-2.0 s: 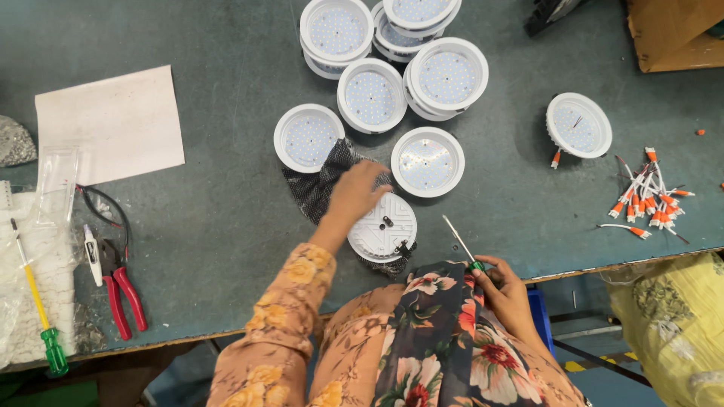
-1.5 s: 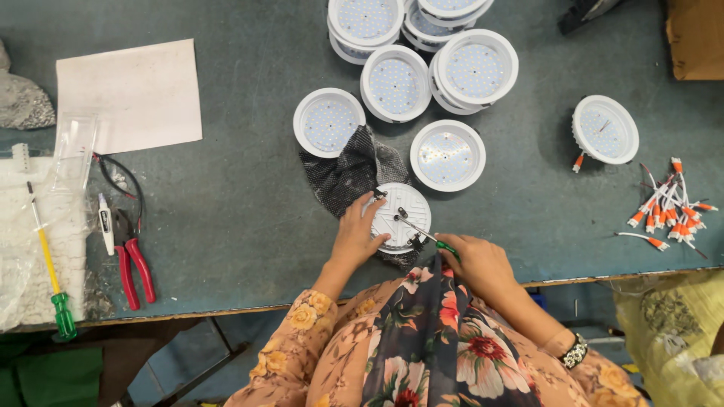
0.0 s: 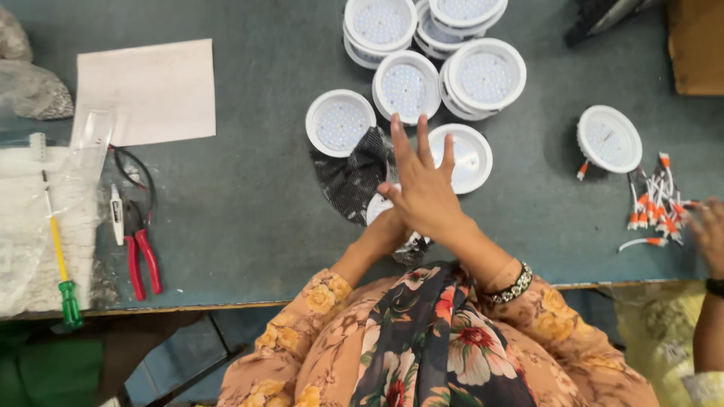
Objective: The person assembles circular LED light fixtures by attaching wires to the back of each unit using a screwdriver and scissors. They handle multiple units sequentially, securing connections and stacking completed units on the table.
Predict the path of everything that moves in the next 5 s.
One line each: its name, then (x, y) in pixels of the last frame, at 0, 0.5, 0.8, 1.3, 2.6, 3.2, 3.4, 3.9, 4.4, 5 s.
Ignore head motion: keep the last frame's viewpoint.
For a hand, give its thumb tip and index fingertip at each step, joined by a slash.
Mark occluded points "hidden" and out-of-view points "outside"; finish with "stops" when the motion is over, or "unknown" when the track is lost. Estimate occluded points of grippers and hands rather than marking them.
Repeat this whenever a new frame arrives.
green-handled screwdriver: hidden (414, 224) (424, 219) (477, 212) (423, 203) (525, 189) (544, 215) (517, 202) (523, 199) (523, 199)
round white LED fixture: (390, 215) (394, 216) (394, 216) (396, 216) (399, 214) (400, 214) (400, 213) (406, 211) (406, 207) (384, 204)
left hand: (415, 223)/(421, 209) (395, 246)/(398, 208) (397, 246)/(400, 208) (399, 247)/(402, 208) (397, 241)/(399, 220) (394, 224)/(397, 214) (395, 216)/(399, 210) (395, 220)/(405, 212) (380, 204)/(372, 191) (375, 207)/(370, 195)
right hand: (371, 190)/(391, 125) (455, 206)/(466, 199) (418, 223)/(421, 205) (507, 201)/(510, 202) (409, 207)/(424, 200) (555, 195)/(560, 197) (567, 225)/(569, 228) (511, 221)/(531, 212) (439, 219)/(442, 211) (586, 213)/(586, 204)

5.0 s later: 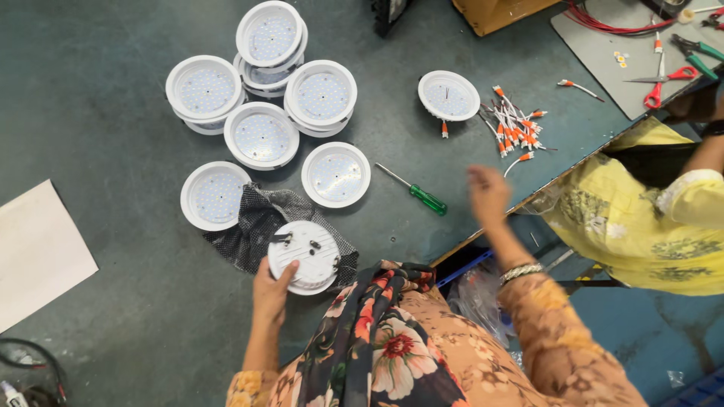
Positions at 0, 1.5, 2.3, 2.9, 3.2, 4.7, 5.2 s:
round white LED fixture: (303, 256) (302, 287) (299, 291) (294, 304) (310, 289) (344, 282) (350, 287)
short wire with orange connector: (520, 159) (375, 257) (382, 266) (376, 273) hidden hidden hidden
left hand: (296, 263)/(288, 253) (332, 274)/(324, 254) (338, 277)/(328, 255) (349, 283)/(338, 265) (352, 288)/(340, 268) (349, 299)/(349, 294) (355, 303)/(358, 297)
right hand: (473, 178)/(468, 171) (361, 251)/(367, 246) (372, 256)/(373, 249) (368, 257)/(372, 253) (385, 261)/(382, 251) (456, 136)/(447, 122) (407, 248)/(392, 246)

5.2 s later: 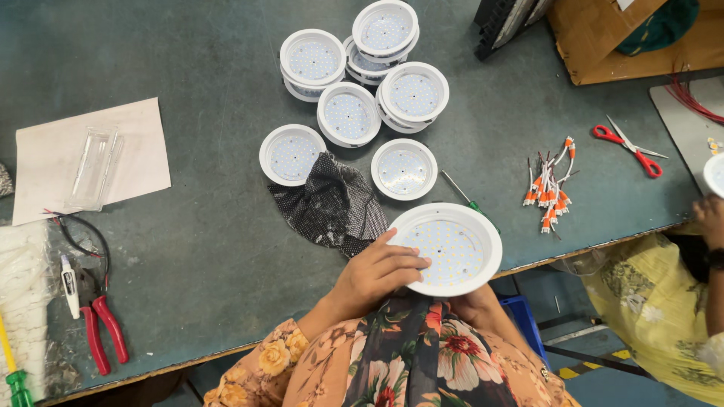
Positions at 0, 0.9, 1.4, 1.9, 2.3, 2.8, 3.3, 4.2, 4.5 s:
round white LED fixture: (442, 249) (435, 244) (457, 228) (492, 184) (556, 114) (554, 101) stops
round white LED fixture: (404, 170) (404, 170) (404, 170) (404, 170) (404, 170) (404, 170) (404, 170) (399, 213) (394, 217)
red-handled scissors: (629, 146) (629, 146) (629, 146) (629, 146) (629, 146) (618, 141) (629, 154) (453, 235) (449, 242)
short wire with orange connector: hidden hidden (461, 287) (495, 221) (518, 178) (541, 132) stops
left hand: (407, 282)/(413, 276) (404, 275)/(411, 269) (410, 260)/(424, 253) (444, 217)/(463, 202) (403, 237)/(398, 211) (391, 248)/(385, 229) (401, 229)/(396, 203) (396, 218)/(394, 204) (394, 224)/(393, 209)
right hand: (452, 256)/(436, 251) (451, 256)/(438, 246) (445, 260)/(439, 243) (495, 208)/(481, 205) (542, 142)/(531, 146) (605, 153)/(619, 147) (618, 156)/(609, 163) (452, 245)/(463, 256) (453, 252)/(464, 262)

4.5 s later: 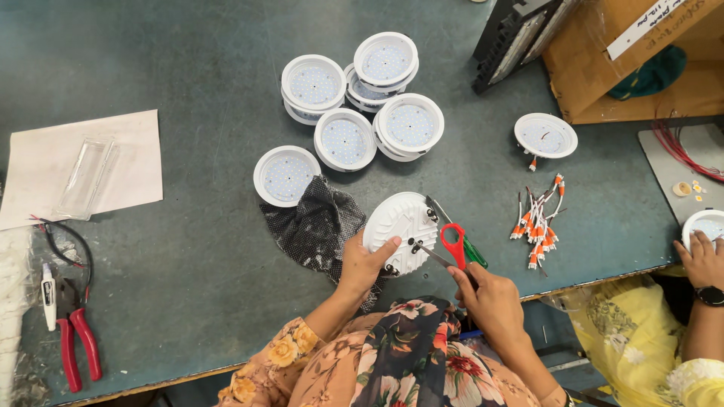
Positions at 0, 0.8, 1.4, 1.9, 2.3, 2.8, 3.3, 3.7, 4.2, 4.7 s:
round white LED fixture: (400, 234) (405, 235) (383, 237) (361, 220) (349, 249) (356, 266) stops
round white LED fixture: (286, 176) (286, 176) (286, 176) (286, 176) (286, 176) (290, 168) (361, 209) (385, 229) (388, 237) (393, 235)
red-handled scissors: (457, 262) (450, 268) (434, 259) (440, 256) (465, 256) (480, 253) (461, 255) (454, 269) (448, 274) (443, 270)
left hand: (398, 241)/(396, 226) (405, 256)/(398, 250) (394, 247)/(387, 240) (372, 219)/(362, 216) (351, 231)/(345, 223) (288, 185)/(295, 176) (336, 205)/(332, 192) (377, 233)/(373, 218) (388, 248)/(385, 234) (394, 259)/(386, 251)
right hand: (452, 271)/(462, 282) (447, 264)/(452, 282) (431, 249)/(436, 267) (435, 248)/(443, 259) (461, 252)/(463, 261) (469, 247)/(475, 259) (446, 250)/(454, 263) (440, 264)/(456, 278) (438, 272)/(458, 279) (429, 266)/(446, 274)

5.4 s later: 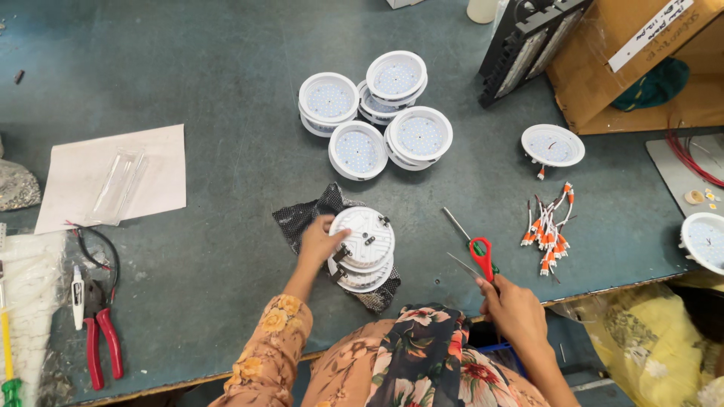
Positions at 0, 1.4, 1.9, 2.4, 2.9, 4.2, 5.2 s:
round white LED fixture: (359, 149) (398, 226) (406, 227) (398, 226) (401, 228) (375, 231) (361, 242)
red-handled scissors: (485, 275) (455, 252) (462, 259) (449, 259) (439, 250) (425, 248) (430, 207)
left hand: (346, 229)/(332, 216) (391, 228)/(388, 210) (404, 234)/(405, 230) (402, 243)/(399, 242) (402, 239)/(400, 237) (387, 235)/(363, 214) (351, 243)/(340, 231)
right hand: (479, 280)/(487, 299) (449, 255)/(457, 267) (454, 264)/(474, 273) (441, 262)/(456, 275) (434, 259)/(453, 267) (432, 259)/(444, 260) (456, 198)/(459, 194)

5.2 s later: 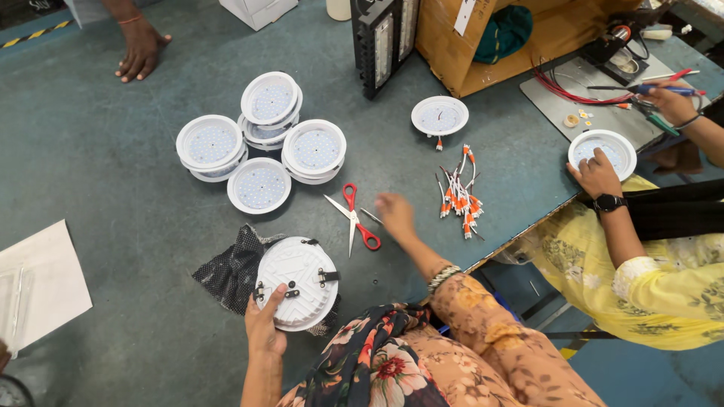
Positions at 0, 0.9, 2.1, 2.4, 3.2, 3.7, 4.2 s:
round white LED fixture: (296, 283) (300, 290) (309, 289) (307, 292) (309, 289) (316, 292) (322, 296)
bunch of orange connector wires: (460, 197) (457, 196) (404, 250) stops
short wire with orange connector: hidden hidden (345, 295) (343, 298) (327, 305) hidden hidden
left hand: (283, 289)/(272, 279) (293, 298)/(279, 285) (309, 299)/(300, 282) (309, 305)/(301, 289) (321, 309)/(308, 303) (321, 329)/(308, 304) (329, 337)/(316, 317)
right hand: (382, 201)/(385, 196) (444, 190)/(452, 179) (342, 299)/(342, 292) (337, 302)/(338, 296) (332, 306)/(337, 305) (334, 305)/(344, 310) (348, 314)/(347, 302)

